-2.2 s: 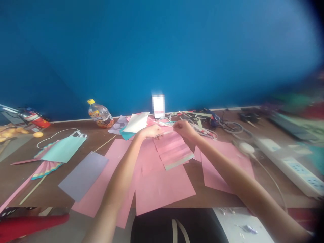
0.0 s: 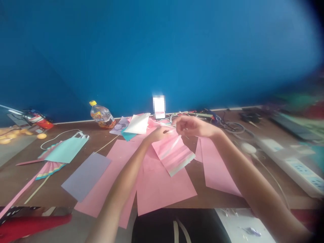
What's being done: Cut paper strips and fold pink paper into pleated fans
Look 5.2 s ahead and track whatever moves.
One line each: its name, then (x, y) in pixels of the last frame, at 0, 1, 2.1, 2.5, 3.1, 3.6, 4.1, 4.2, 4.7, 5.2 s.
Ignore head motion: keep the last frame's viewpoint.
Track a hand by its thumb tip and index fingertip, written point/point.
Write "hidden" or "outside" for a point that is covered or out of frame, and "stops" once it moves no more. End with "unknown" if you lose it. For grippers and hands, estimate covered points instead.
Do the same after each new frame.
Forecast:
pink paper with striped edge: hidden (174, 138) (184, 133) (176, 132) (178, 136) (178, 136) (177, 136) stops
white tape strip: hidden (167, 135) (176, 115) (175, 117) (174, 113) stops
right hand: (182, 133)/(172, 124) (181, 116)/(179, 113) (185, 116)/(185, 117) (181, 113)/(179, 115) (179, 114)/(176, 116) stops

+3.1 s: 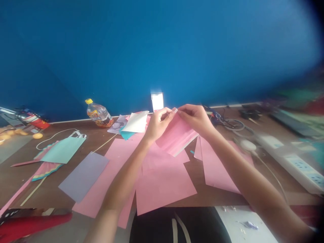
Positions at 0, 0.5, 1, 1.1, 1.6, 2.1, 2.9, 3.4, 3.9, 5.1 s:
left hand: (176, 111)/(177, 117) (177, 112)/(178, 117) (176, 112)/(177, 117) (176, 112)/(176, 118) (175, 113)/(174, 119) (176, 112)/(174, 120) (176, 112)/(176, 118) (176, 112)/(176, 118) (176, 113)/(177, 118) (168, 120)/(166, 127)
right hand: (178, 111)/(175, 114) (178, 111)/(174, 113) (178, 111)/(174, 114) (178, 112)/(174, 114) (177, 112)/(173, 113) (178, 111)/(174, 112) (176, 111)/(173, 113) (176, 111)/(173, 113) (177, 112)/(175, 114) (187, 107)/(186, 109)

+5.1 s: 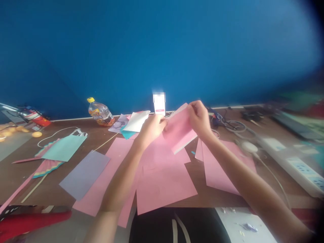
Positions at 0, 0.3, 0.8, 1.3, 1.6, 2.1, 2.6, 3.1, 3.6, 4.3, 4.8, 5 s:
pink paper with striped edge: (180, 129) (180, 125) (181, 123) (181, 123) (178, 124) (177, 124) (177, 124) (177, 124) (176, 125) (177, 124) (180, 122) (180, 123)
white tape strip: (175, 113) (177, 111) (179, 109) (176, 106) (185, 107) (182, 111) (178, 110) (175, 109) (175, 109) (175, 109) stops
left hand: (170, 120)/(168, 127) (170, 117)/(167, 125) (169, 114)/(167, 124) (170, 112)/(171, 119) (178, 116)/(176, 122) (171, 118)/(170, 126) (167, 115)/(165, 125) (164, 115)/(161, 124) (165, 115)/(160, 124) (165, 117)/(161, 124) (160, 117)/(158, 118) (159, 107)/(160, 114)
right hand: (189, 107)/(188, 110) (192, 104)/(192, 107) (196, 101)/(196, 105) (196, 103)/(195, 101) (192, 109)/(190, 107) (193, 110)/(185, 109) (195, 108)/(185, 107) (194, 108)/(185, 105) (191, 108)/(184, 105) (192, 107)/(190, 99) (198, 103)/(197, 97) (197, 103)/(197, 97)

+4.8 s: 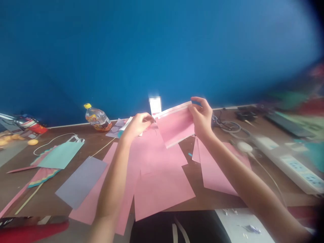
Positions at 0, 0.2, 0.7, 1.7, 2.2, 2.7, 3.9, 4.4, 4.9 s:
pink paper with striped edge: (176, 125) (176, 126) (173, 133) (177, 136) (172, 141) (167, 142) stops
white tape strip: (172, 111) (173, 111) (170, 116) (171, 121) (168, 126) (165, 126) hidden hidden hidden
left hand: (156, 120)/(155, 122) (155, 111)/(156, 117) (169, 120)/(168, 118) (164, 130)/(165, 125) (159, 127)/(158, 126) stops
right hand: (192, 106)/(191, 100) (191, 106)/(191, 100) (181, 111)/(180, 106) (182, 114)/(181, 108) (180, 126)/(179, 121) (177, 128)/(174, 123) (160, 129)/(160, 129) stops

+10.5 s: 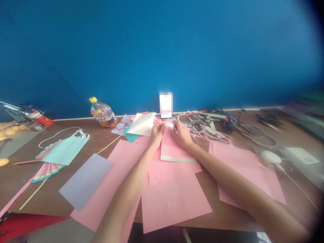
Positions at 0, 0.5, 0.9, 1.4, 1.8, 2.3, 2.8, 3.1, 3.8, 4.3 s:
pink paper with striped edge: (176, 144) (176, 145) (176, 144) (177, 142) (179, 141) (178, 139) (177, 139) (176, 137) stops
white tape strip: (170, 125) (170, 125) (170, 125) (172, 122) (174, 121) (177, 120) (180, 117) (187, 116) (203, 110) hidden
left hand: (166, 125)/(166, 124) (167, 126)/(167, 126) (165, 126)/(166, 125) (163, 126)/(163, 124) (162, 126)/(164, 125) (165, 126)/(162, 122) (163, 125)/(161, 122) (161, 126)/(160, 122) stops
right hand: (175, 130)/(172, 123) (175, 130)/(172, 123) (175, 130)/(172, 123) (182, 125)/(178, 119) (184, 122)/(181, 117) (188, 119)/(185, 118) (193, 116)/(191, 116) (199, 112)/(198, 112) (217, 106)/(216, 105) (213, 108)/(211, 106)

